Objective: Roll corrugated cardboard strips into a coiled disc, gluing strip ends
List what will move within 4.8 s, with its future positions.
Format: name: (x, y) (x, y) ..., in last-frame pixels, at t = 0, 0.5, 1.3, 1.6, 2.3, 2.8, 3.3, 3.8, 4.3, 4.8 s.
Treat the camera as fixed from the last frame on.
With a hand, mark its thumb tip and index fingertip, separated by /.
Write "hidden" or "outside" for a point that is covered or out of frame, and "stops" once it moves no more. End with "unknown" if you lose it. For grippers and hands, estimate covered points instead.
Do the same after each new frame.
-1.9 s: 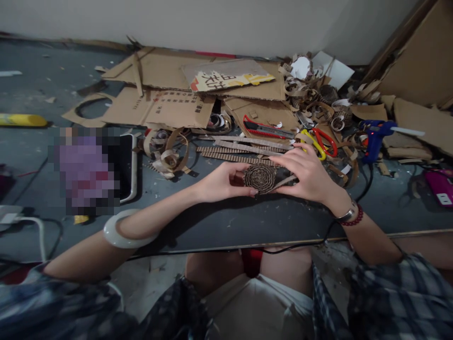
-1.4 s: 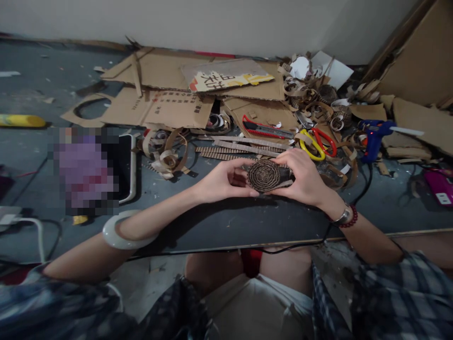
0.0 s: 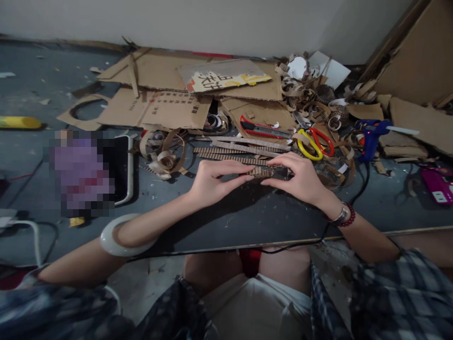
corrugated cardboard strip: (237, 158) (237, 158) (237, 158) (247, 160) (256, 137) (265, 154) (288, 119) (286, 117) (287, 161) (287, 161)
corrugated cardboard strip: (250, 141) (250, 141) (250, 141) (250, 141) (250, 141) (250, 141) (250, 141) (250, 141) (251, 142) (238, 113)
left hand: (251, 178)/(256, 171) (251, 176)/(255, 172) (251, 182)/(259, 176) stops
right hand: (263, 185)/(266, 169) (267, 175)/(262, 171) (293, 152)/(288, 150) (283, 167)/(281, 162) (303, 142)/(297, 137) (296, 150)/(284, 143) (303, 140)/(298, 128) (304, 137)/(302, 133) (282, 152)/(279, 147) (303, 134)/(297, 136)

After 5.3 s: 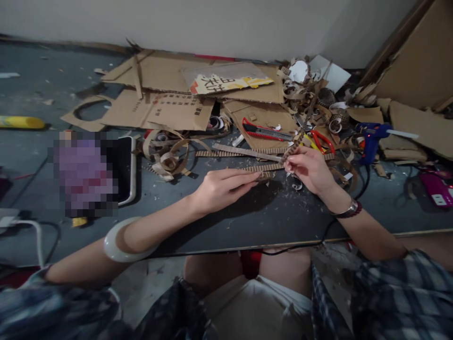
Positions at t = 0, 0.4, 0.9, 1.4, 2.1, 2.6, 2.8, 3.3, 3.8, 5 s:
blue hot glue gun: (372, 137) (372, 137) (372, 137) (375, 135) (409, 86) (315, 133) (310, 139) (309, 142) (311, 144) (374, 135)
corrugated cardboard strip: (298, 138) (297, 152) (307, 143) (306, 150) stops
right hand: (288, 158)/(292, 160) (272, 170)/(274, 175) (274, 161)/(279, 172) (360, 141)/(368, 154) (380, 114)/(396, 101) (304, 156)/(316, 137) (302, 160)/(311, 140) (308, 159)/(311, 145) (309, 160)/(312, 142) (365, 151)/(388, 147)

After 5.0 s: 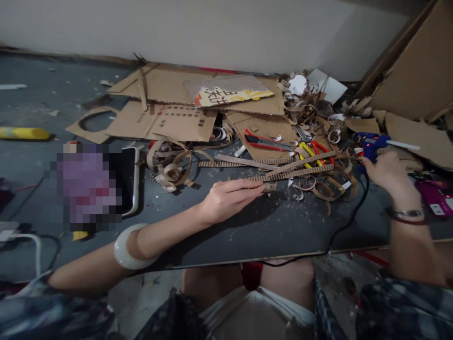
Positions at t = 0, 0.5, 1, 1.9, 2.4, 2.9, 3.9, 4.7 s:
corrugated cardboard strip: (303, 162) (320, 157) (319, 165) (318, 170) (318, 169) (317, 170) (320, 171) (316, 173)
right hand: (364, 160)/(386, 156) (274, 177)/(266, 173) (284, 179)/(266, 170) (285, 189)/(270, 186) (288, 188)/(271, 185) (285, 193)/(269, 190) (288, 181)/(273, 176) (284, 190)/(271, 187)

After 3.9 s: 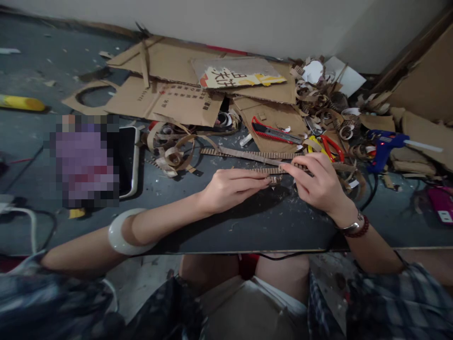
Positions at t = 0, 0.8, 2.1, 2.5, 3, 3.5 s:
right hand: (296, 175)/(281, 169) (291, 184)/(277, 180) (287, 185)/(276, 179) (285, 183)/(277, 178) (288, 182)/(276, 177) (289, 180)/(275, 176)

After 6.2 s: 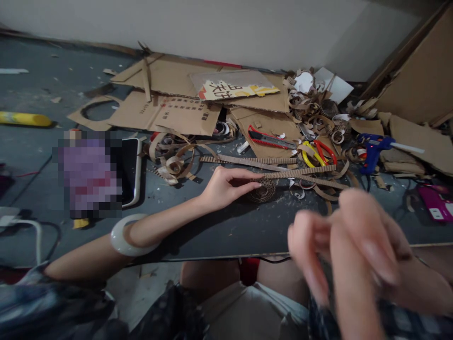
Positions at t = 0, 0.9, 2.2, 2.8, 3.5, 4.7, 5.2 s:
coiled corrugated cardboard disc: (262, 190) (261, 192) (263, 199) (262, 199) (262, 200) (263, 198) (267, 185)
corrugated cardboard strip: (311, 180) (330, 183) (329, 185) (329, 183) (332, 188) (332, 190) (341, 190)
left hand: (261, 186)/(262, 178) (262, 190)/(260, 176) stops
right hand: (324, 263)/(310, 249) (278, 180)/(267, 175) (274, 184)/(268, 181) (273, 183)/(271, 184) (274, 185)/(270, 179) (273, 185)/(274, 188) (276, 184)/(275, 178)

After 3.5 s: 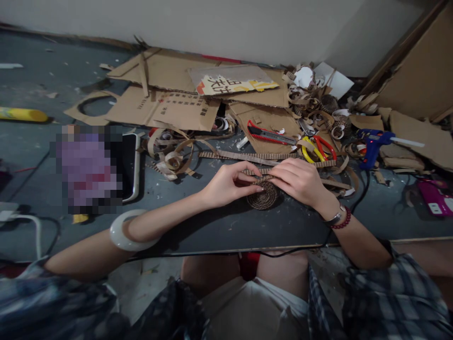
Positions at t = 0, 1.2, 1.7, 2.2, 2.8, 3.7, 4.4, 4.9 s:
coiled corrugated cardboard disc: (262, 195) (262, 193) (266, 179) (266, 183) (270, 182) (268, 177) (261, 172) (262, 176)
corrugated cardboard strip: (331, 182) (331, 185) (340, 184) (342, 185) (343, 181) hidden (329, 174) (334, 169)
left hand: (263, 190)/(259, 177) (263, 189)/(258, 177) (261, 188)/(255, 178) (253, 188)/(263, 183) (256, 190)/(267, 181) (257, 191)/(264, 170) (265, 189)/(263, 177) (262, 193)/(262, 180)
right hand: (273, 180)/(269, 175) (272, 180)/(274, 183) (276, 179)/(275, 173) (271, 186)/(271, 186) (275, 187)/(280, 190) (273, 191)/(269, 162) (266, 190)/(269, 159) (274, 187)/(266, 157)

